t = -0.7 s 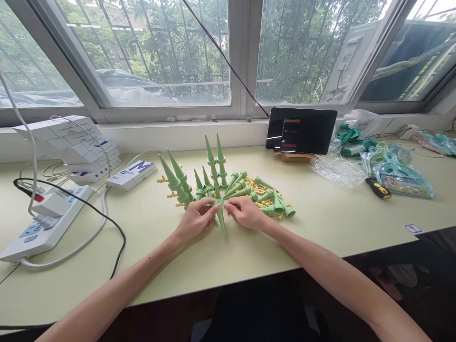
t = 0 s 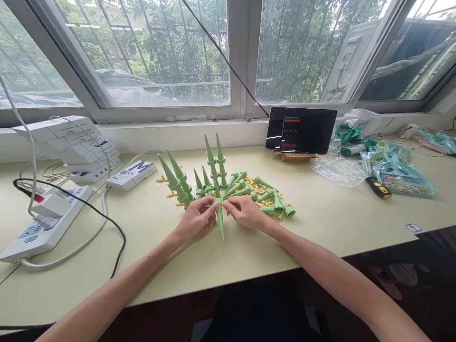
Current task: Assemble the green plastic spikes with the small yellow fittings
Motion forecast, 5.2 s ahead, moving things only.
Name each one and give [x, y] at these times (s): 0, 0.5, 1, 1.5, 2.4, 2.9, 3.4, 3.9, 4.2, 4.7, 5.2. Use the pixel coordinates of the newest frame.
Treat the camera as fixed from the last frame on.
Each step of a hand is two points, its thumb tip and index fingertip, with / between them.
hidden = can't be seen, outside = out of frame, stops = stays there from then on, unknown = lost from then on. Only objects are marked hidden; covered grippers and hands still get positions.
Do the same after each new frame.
right hand: [223, 205]/[230, 215] [218, 207]/[230, 222] [219, 205]/[232, 222] [219, 206]/[232, 223] [220, 204]/[233, 216] [242, 192]/[240, 193] [243, 194]/[240, 195] [244, 195]/[241, 196] [243, 195]/[241, 198] [243, 195]/[241, 201] [242, 194]/[240, 195]

